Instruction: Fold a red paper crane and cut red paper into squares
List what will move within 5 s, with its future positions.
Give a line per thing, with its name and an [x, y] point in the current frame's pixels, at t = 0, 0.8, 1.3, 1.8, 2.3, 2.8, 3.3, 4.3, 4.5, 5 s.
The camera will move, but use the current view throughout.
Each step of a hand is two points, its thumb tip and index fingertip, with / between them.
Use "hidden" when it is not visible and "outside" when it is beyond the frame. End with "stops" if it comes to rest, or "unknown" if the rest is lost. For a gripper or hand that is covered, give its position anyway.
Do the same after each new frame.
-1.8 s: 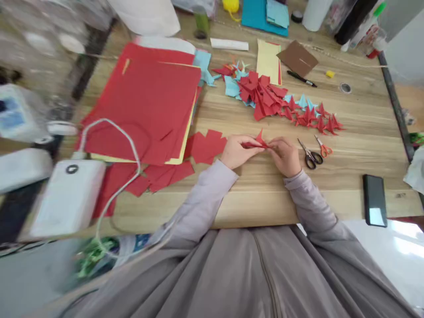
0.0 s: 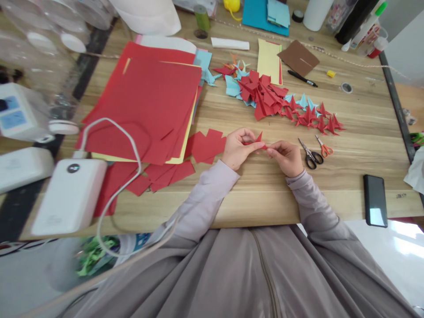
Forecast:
red paper crane: [259, 141] [259, 142] [261, 142] [261, 147] [260, 149] [258, 148] [258, 150] [259, 151] [257, 150] [263, 143]
left hand: [266, 143]/[253, 141] [267, 144]/[254, 142] [270, 147]/[259, 142] [268, 142]/[263, 143] [267, 139]/[264, 141] [262, 132]/[262, 140] [264, 139]/[261, 138] [265, 140]/[263, 138] [262, 135]/[261, 136] [270, 148]/[264, 141]

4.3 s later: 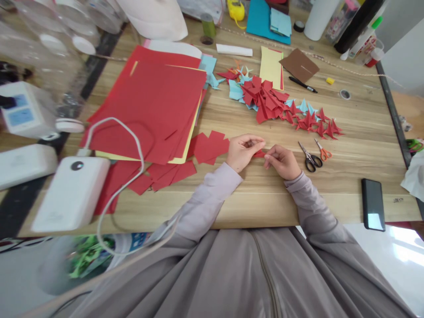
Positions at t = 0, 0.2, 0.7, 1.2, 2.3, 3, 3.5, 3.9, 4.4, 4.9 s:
red paper crane: [260, 153] [259, 152] [264, 145] [265, 145] [269, 145] [273, 143] [275, 142] [274, 143] [270, 145] [269, 148]
left hand: [267, 143]/[264, 141] [264, 138]/[263, 138] [271, 151]/[265, 143] [271, 150]/[265, 145] [265, 139]/[269, 137] [266, 142]/[261, 135] [257, 134]/[258, 131] [259, 137]/[258, 132] [261, 140]/[258, 132] [260, 140]/[259, 136]
right hand: [264, 156]/[267, 159] [264, 156]/[267, 159] [269, 151]/[271, 155] [268, 153]/[271, 152] [274, 147]/[276, 149] [277, 144]/[278, 147] [279, 144]/[280, 145] [277, 147]/[279, 145] [272, 152]/[275, 147] [270, 155]/[274, 148]

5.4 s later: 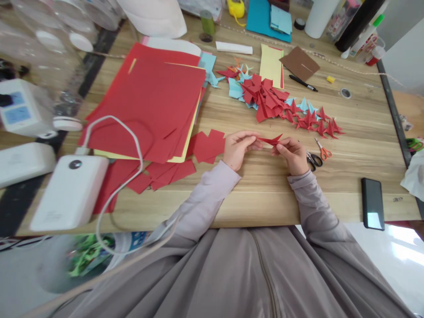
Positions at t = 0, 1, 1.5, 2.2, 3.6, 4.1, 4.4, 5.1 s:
red paper crane: [273, 141] [271, 146] [271, 147] [267, 147] [270, 155] [267, 149] stops
left hand: [257, 137]/[259, 136] [268, 145]/[269, 142] [272, 150]/[267, 144] [271, 150]/[266, 142] [269, 157]/[267, 146] [268, 152]/[266, 142] [269, 153]/[266, 141] [270, 151]/[267, 150]
right hand: [277, 146]/[277, 146] [275, 146]/[277, 147] [274, 145]/[271, 152] [270, 149]/[270, 153] [269, 154]/[269, 161] [268, 155]/[267, 155] stops

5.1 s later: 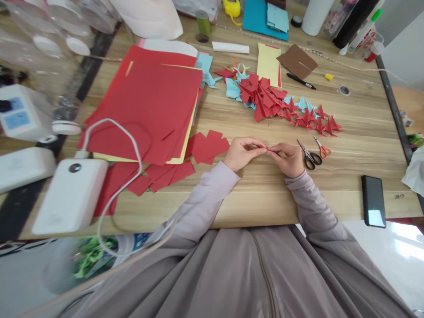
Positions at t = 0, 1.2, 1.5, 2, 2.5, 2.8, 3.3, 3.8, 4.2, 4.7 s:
red paper crane: [266, 149] [268, 146] [268, 146] [267, 140] [268, 140] [270, 138] [269, 140] [268, 139] [267, 140] [268, 143]
left hand: [268, 151]/[266, 149] [271, 149]/[266, 148] [269, 146]/[265, 146] [268, 138]/[261, 137] [264, 136]/[263, 135] [269, 146]/[267, 132] [268, 148]/[264, 145] [266, 145]/[263, 144] [266, 146]/[264, 146] [270, 145]/[267, 143]
right hand: [266, 153]/[265, 151] [268, 149]/[269, 149] [275, 143]/[271, 148] [274, 141]/[269, 141] [273, 140]/[272, 136] [271, 143]/[273, 135] [267, 148]/[272, 139] [267, 149]/[273, 136] [267, 147]/[270, 142] [265, 149]/[267, 147]

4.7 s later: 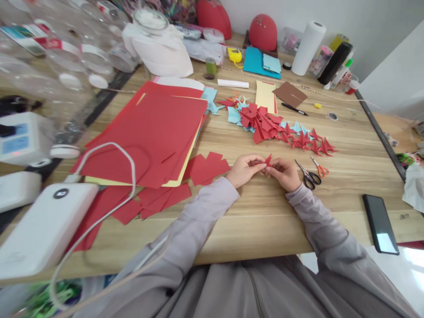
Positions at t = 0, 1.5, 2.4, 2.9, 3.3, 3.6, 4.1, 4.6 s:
left hand: [269, 166]/[267, 164] [270, 168]/[268, 165] [268, 164]/[268, 161] [265, 162]/[269, 159] [263, 162]/[267, 159] [264, 161]/[267, 157] [263, 162]/[266, 159] [258, 158]/[265, 157]
right hand: [265, 169]/[267, 167] [268, 168]/[272, 164] [272, 165]/[279, 164] [274, 164]/[280, 163] stops

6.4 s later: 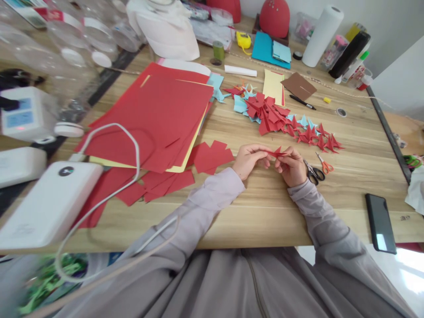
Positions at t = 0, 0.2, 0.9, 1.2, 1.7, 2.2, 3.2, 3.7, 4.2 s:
red paper crane: [277, 154] [277, 154] [277, 156] [275, 154] [274, 156] [270, 157] [269, 159] [272, 157] [273, 156]
left hand: [269, 154]/[272, 152] [267, 153]/[271, 151] [276, 159]/[279, 155] [273, 158]/[274, 154] [271, 156]/[274, 152] [277, 164]/[273, 163] [275, 166]/[272, 164] [277, 162]/[272, 163] [277, 161]/[270, 163]
right hand: [278, 158]/[284, 157] [278, 157]/[285, 157] [275, 159]/[281, 159] [277, 159]/[280, 155] [277, 159]/[281, 160] [275, 162]/[276, 164] [273, 160]/[273, 166] stops

